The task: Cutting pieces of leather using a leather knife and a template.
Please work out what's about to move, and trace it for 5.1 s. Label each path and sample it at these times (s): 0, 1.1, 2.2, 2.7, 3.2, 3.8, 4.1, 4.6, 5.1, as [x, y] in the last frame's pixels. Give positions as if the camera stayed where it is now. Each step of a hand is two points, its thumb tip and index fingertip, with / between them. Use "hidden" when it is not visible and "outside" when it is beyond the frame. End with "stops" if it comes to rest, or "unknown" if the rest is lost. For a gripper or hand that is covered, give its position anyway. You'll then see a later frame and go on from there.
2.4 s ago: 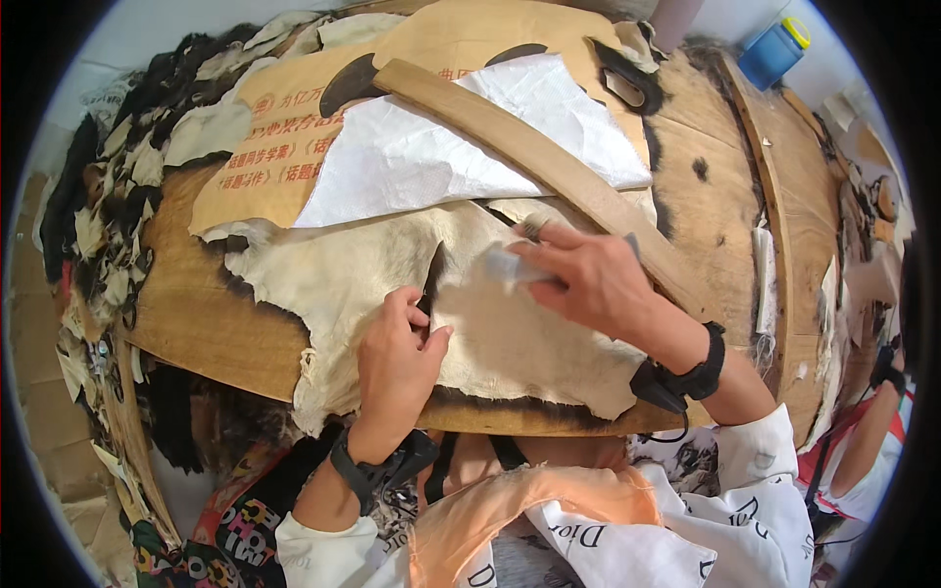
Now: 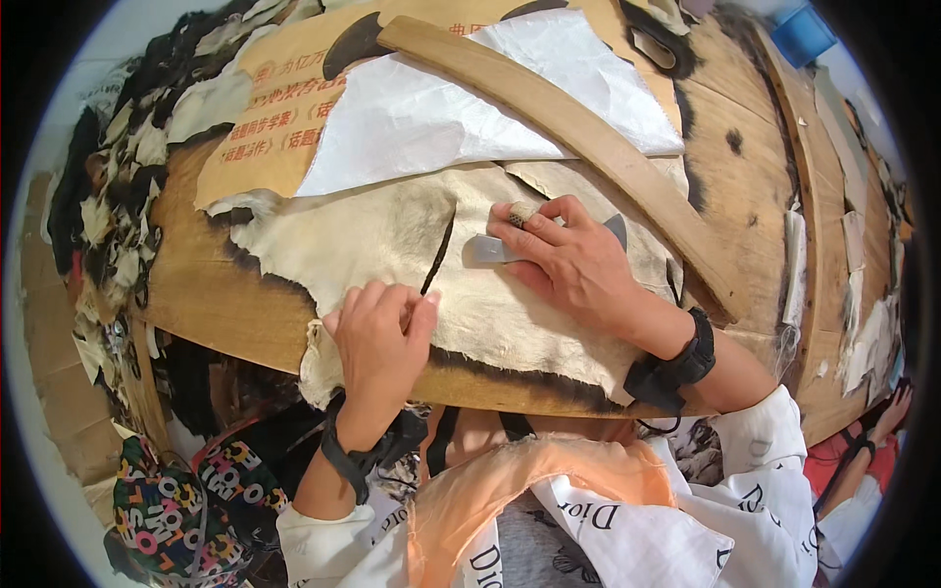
silver leather knife: [515, 247] [581, 192] [722, 164] stops
needle with white thread: hidden hidden [776, 327] [809, 341] [385, 280] [340, 172] [262, 236] [281, 212] [288, 205]
left hand: [434, 297]/[416, 313] [401, 346]/[399, 319] [372, 330]/[367, 328] [357, 307]/[362, 295] [397, 344]/[429, 291] [166, 307]/[135, 305] [385, 293]/[367, 263] [440, 293]/[428, 270] [436, 295]/[431, 281]
right hand: [515, 272]/[498, 230] [591, 218]/[592, 185] [789, 322]/[788, 323] [824, 327]/[826, 318] [378, 214]/[358, 211] outside [468, 175]/[455, 184] [459, 269]/[447, 256] [456, 271]/[453, 257]

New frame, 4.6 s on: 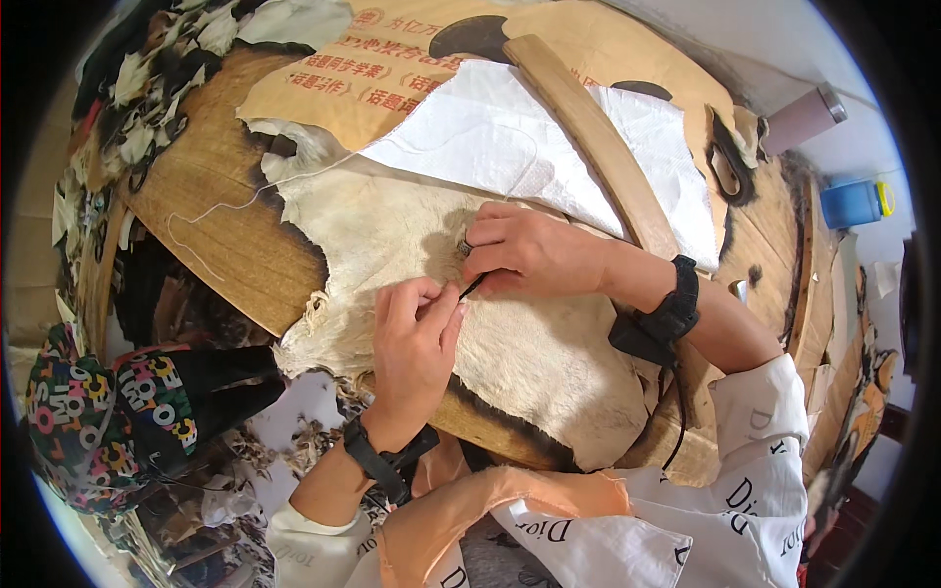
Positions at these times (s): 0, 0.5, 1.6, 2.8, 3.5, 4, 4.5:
needle with white thread: [338, 162] [349, 158] [354, 151] [345, 154] [588, 291] [612, 288] [652, 323]
right hand: [488, 296]/[484, 279] [483, 296]/[487, 282] [485, 269]/[486, 264] [481, 337]/[482, 321] [795, 271]/[793, 251] [484, 302]/[497, 289] [635, 427]/[651, 421]

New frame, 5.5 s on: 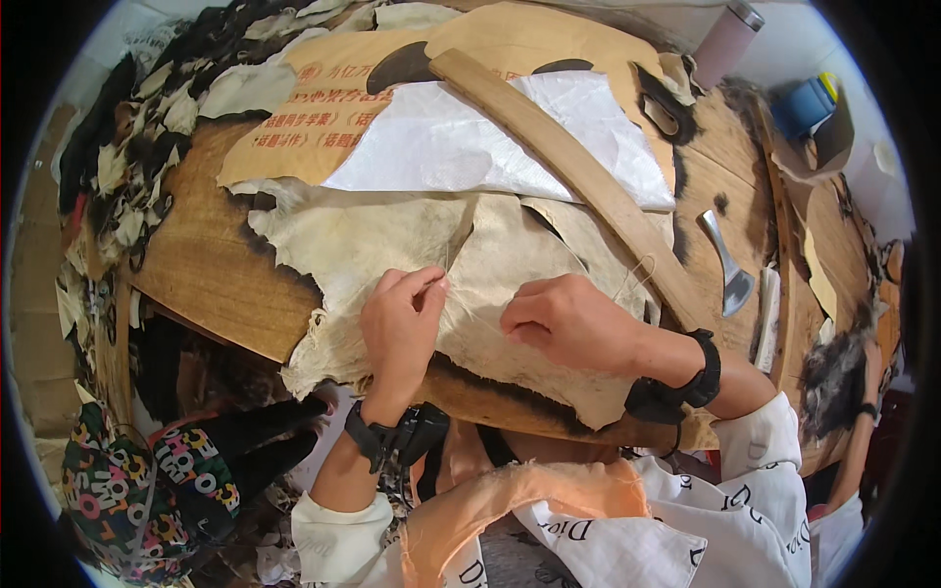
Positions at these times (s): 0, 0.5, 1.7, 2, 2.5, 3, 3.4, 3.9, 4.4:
silver leather knife: [729, 268] [729, 268] [729, 268] [729, 268] [729, 268] [729, 268] [718, 236] [664, 209] [774, 213]
long wooden slat: [588, 176] [588, 176] [588, 176] [588, 176] [588, 176] [588, 176] [588, 176] [571, 158] [728, 101]
tan paper template with red print and white back: [456, 121] [456, 121] [456, 121] [456, 121] [456, 121] [458, 128] [476, 134] [457, 133] [492, 121]
needle with white thread: [632, 276] [624, 289] [651, 289] [643, 307] [762, 288] hidden hidden hidden hidden
left hand: [438, 283]/[434, 273] [429, 281]/[427, 280] [472, 295]/[470, 295] [462, 284]/[459, 288] [539, 366]/[552, 290] [321, 135]/[329, 136] [369, 151]/[379, 165] [375, 143]/[388, 158] [367, 188]/[380, 185]
right hand: [522, 337]/[516, 331] [647, 401]/[636, 413] [717, 351]/[711, 349] [753, 330]/[745, 326] [789, 315]/[787, 312] [738, 271]/[743, 265] [715, 241]/[721, 226] [658, 227]/[668, 186] [755, 217]/[770, 172]

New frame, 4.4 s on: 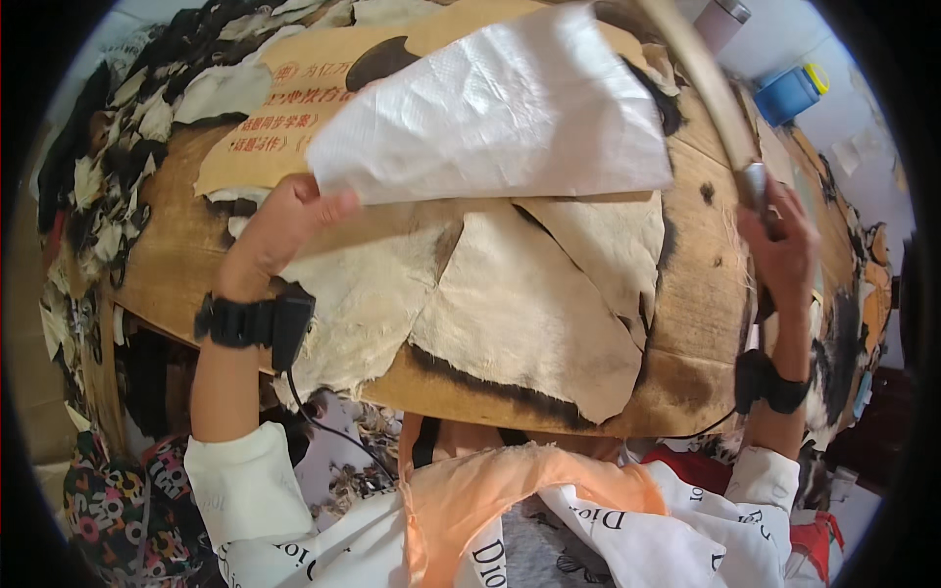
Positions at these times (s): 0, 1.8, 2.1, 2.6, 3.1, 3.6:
silver leather knife: [759, 206] [430, 264] stops
long wooden slat: [713, 96] [483, 200] stops
tan paper template with red print and white back: [470, 118] [461, 154] stops
left hand: [348, 193]/[361, 189] [419, 351]/[429, 340] [417, 364]/[425, 357] [418, 370]/[427, 350] [430, 370]/[439, 349] [427, 385]/[434, 371]
right hand: [739, 208]/[754, 165] [403, 287]/[388, 262] stops

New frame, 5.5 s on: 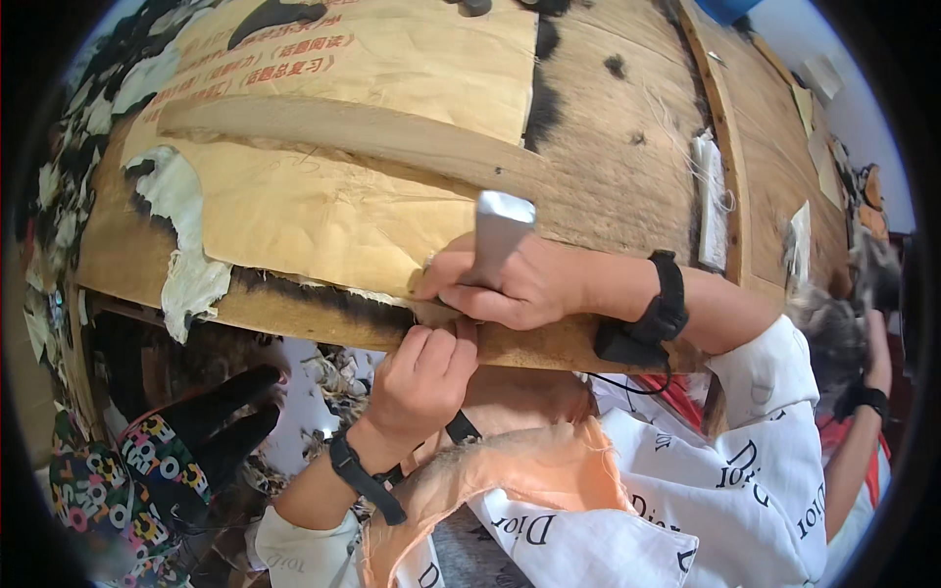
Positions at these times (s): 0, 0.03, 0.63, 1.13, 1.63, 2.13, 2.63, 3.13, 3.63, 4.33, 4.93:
silver leather knife: [496, 250] [499, 255] [498, 273] [424, 249] [393, 240] [319, 236] [324, 196] [327, 222] [307, 212] [254, 134] [242, 203]
thin strip of dark fur: [434, 313] [433, 315] [439, 320] [430, 333] [364, 357] [252, 378] [251, 306] [320, 284] [281, 302] hidden hidden
left hand: [458, 352]/[461, 333] [457, 352]/[462, 328] [448, 344]/[452, 323] [418, 340]/[428, 336] [355, 371]/[368, 364] [209, 390]/[241, 379] [230, 303]/[241, 305] [338, 313]/[317, 314] [291, 330]/[283, 345] [221, 310]/[211, 299] [257, 311]/[243, 280]
right hand: [458, 300]/[445, 294] [461, 301]/[452, 295] [464, 311]/[449, 303] [392, 298]/[374, 288] [361, 288]/[340, 279] [316, 277]/[304, 267] [303, 249]/[299, 248] [309, 267]/[297, 259] [285, 264]/[280, 260] [222, 161]/[238, 188] [220, 250]/[231, 249]

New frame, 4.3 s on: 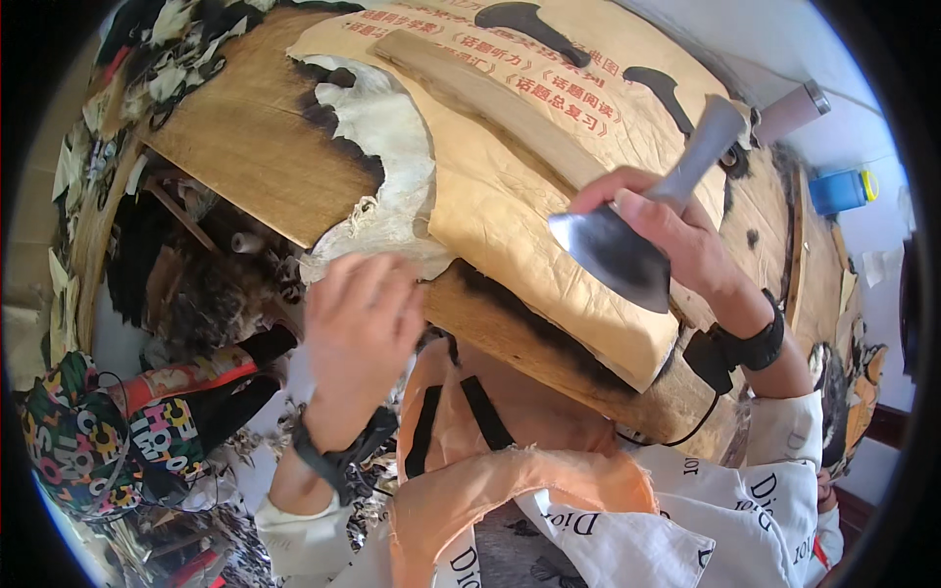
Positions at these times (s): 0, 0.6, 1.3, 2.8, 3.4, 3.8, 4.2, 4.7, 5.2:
silver leather knife: [654, 213] [497, 204] [499, 217] [500, 253] [496, 211] [502, 166] [483, 112] [494, 124] [543, 130]
tan paper template with red print and white back: [566, 118] [566, 118] [566, 118] [566, 118] [566, 118] [566, 118] [566, 118] [566, 118] [533, 124]
cream hide piece with black fur: [400, 162] [400, 171] [403, 163] [393, 138] [400, 137] [393, 131] [382, 116] [340, 96] [323, 112]
left hand: [413, 290]/[404, 272] [437, 305]/[440, 269] [427, 280]/[429, 264] [407, 234]/[423, 230] [415, 239]/[428, 234] [402, 231]/[421, 226] [357, 189]/[376, 180] [263, 103]/[273, 98] [363, 37]/[378, 31]
right hand: [612, 204]/[575, 218] [453, 233]/[445, 233] [468, 250]/[455, 245] [457, 239]/[450, 225] [461, 207]/[458, 193] [461, 171]/[453, 162] [445, 122]/[443, 118] [450, 124]/[442, 126] [535, 146]/[544, 126]

